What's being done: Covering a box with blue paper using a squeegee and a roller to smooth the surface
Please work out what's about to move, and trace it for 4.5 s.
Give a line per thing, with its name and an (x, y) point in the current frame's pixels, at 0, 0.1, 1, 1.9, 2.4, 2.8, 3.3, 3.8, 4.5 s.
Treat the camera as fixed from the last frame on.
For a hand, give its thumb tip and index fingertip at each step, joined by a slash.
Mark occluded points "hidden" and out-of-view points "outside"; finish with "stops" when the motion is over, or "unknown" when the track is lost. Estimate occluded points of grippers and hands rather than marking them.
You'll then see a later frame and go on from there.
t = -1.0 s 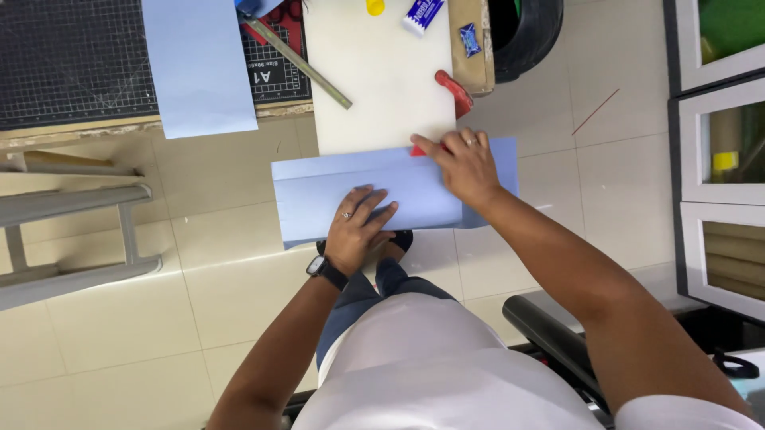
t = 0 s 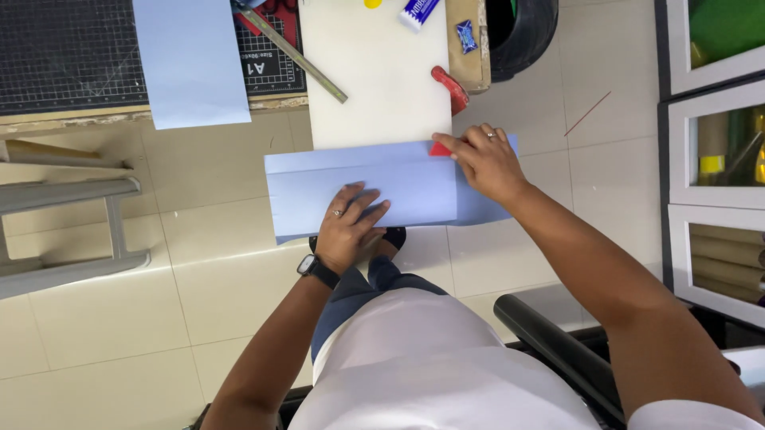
small red squeegee: (441, 148) (440, 149) (425, 131) (362, 158) (379, 150) (351, 174) (416, 165) (430, 199) (464, 215)
left hand: (388, 227)/(390, 202) (385, 227)/(387, 203) (384, 229)/(383, 203) (383, 226)/(382, 204) (384, 230)/(381, 205) (355, 231)/(354, 207) (346, 237)/(342, 197) (349, 234)/(341, 180) (350, 233)/(343, 185)
right hand: (454, 152)/(436, 137) (452, 155)/(436, 138) (437, 140)/(421, 115) (379, 164)/(355, 148) (391, 161)/(382, 129) (362, 194)/(353, 163) (418, 188)/(422, 161) (426, 219)/(431, 205) (463, 245)/(479, 210)

